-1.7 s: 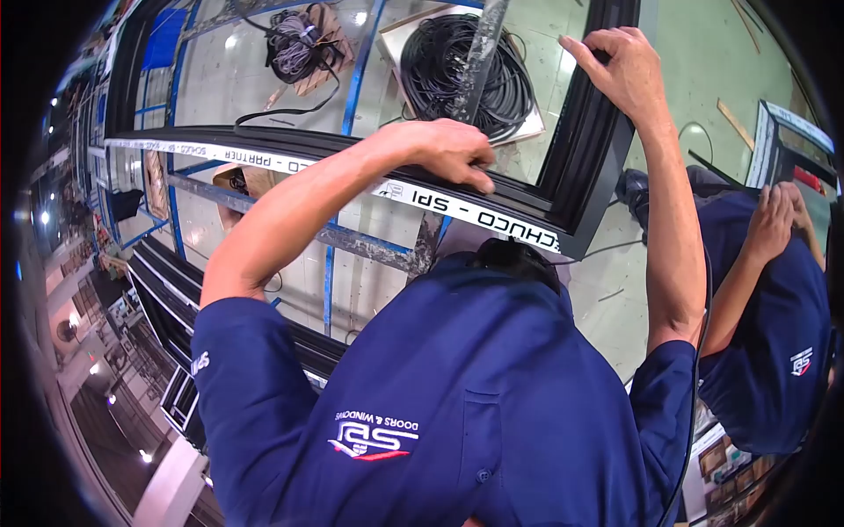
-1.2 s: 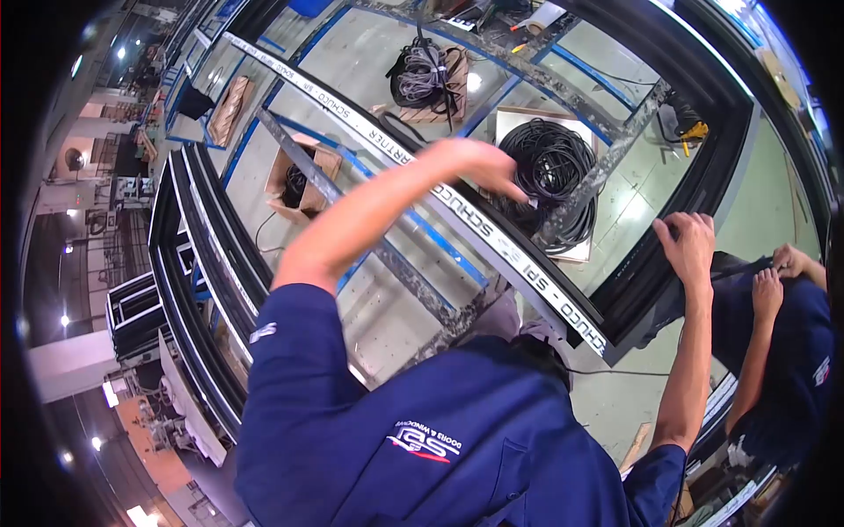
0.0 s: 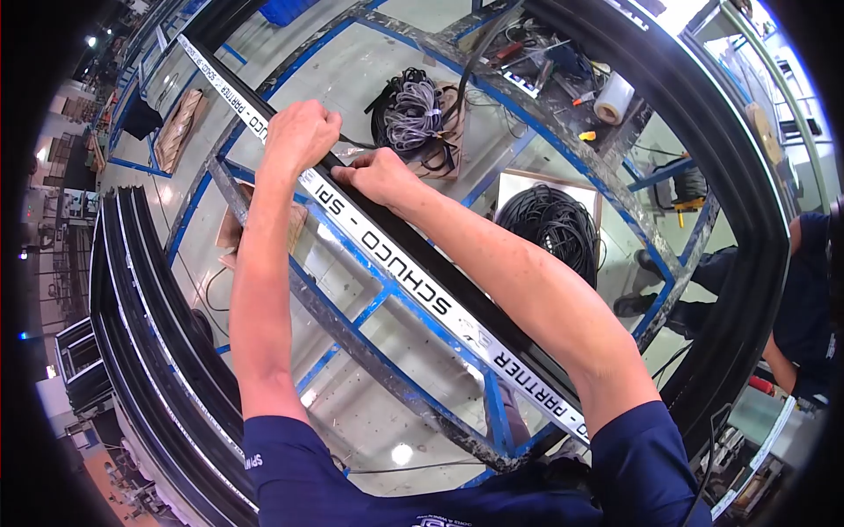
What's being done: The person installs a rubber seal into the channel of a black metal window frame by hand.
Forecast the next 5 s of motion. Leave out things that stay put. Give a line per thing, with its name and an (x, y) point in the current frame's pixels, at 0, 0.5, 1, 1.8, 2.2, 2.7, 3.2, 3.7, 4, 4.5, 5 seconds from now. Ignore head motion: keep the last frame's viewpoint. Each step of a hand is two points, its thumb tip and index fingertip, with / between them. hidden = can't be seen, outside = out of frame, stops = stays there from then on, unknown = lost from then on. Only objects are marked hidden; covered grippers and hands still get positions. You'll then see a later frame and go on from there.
black rubber seal strip: (340, 140) (333, 139) (345, 136) (338, 137) (337, 155) (341, 157) (342, 155) (344, 153) (344, 151) (351, 149) (347, 144)
right hand: (333, 173)/(348, 182) (325, 157)/(329, 165) (317, 161)/(326, 158) (329, 171)/(346, 173) (343, 185)/(356, 196) (359, 198)/(378, 203) (380, 219)/(394, 222) (403, 238)/(417, 244) (431, 263)/(440, 265) (483, 305)/(486, 307) (414, 245)/(432, 245)

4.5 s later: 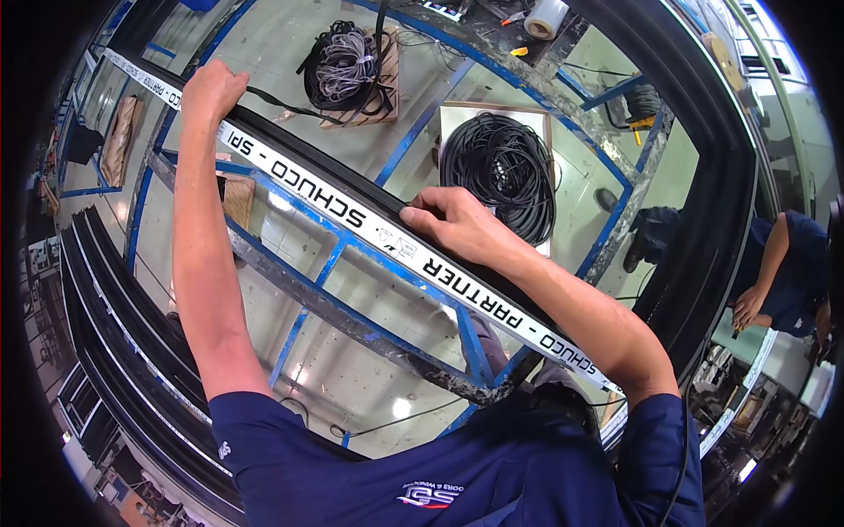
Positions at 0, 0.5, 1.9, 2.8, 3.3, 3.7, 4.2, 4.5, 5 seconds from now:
black rubber seal strip: (255, 92) (252, 93) (255, 106) (262, 100) (272, 107) stops
left hand: (241, 76)/(225, 86) (241, 77)/(225, 87) (262, 125)/(260, 118) (412, 217)/(394, 204) (532, 303)/(519, 289) (594, 346)/(582, 333) (613, 360)/(601, 351) (636, 380)/(627, 372) (635, 380)/(622, 365)
right hand: (407, 216)/(415, 221) (330, 170)/(352, 169) (670, 337)/(673, 328) (691, 356)/(694, 345) (692, 359)/(694, 352) (689, 377)/(699, 358) (685, 398)/(697, 376) (614, 388)/(609, 386) (599, 407)/(591, 410)

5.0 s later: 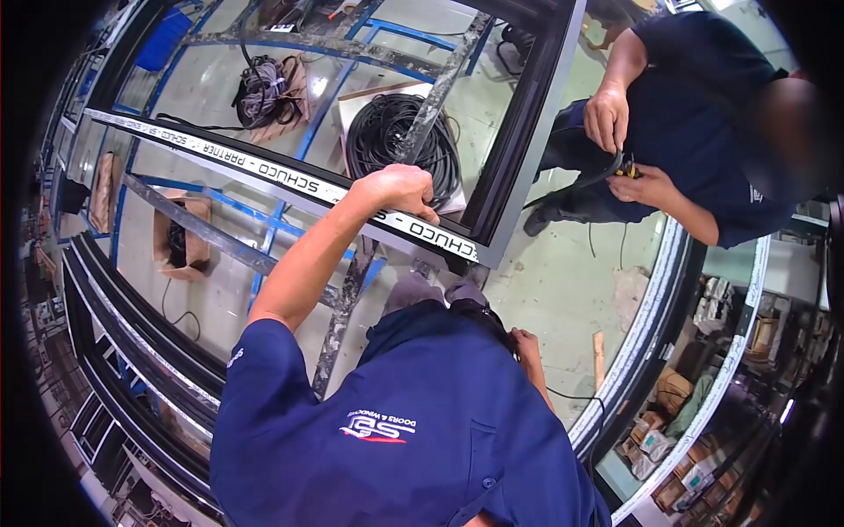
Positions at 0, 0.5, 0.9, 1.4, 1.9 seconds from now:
right hand: (513, 327)/(507, 333) (506, 330)/(502, 331) (506, 328)/(502, 331) (515, 322)/(511, 324) (547, 337)/(542, 337)

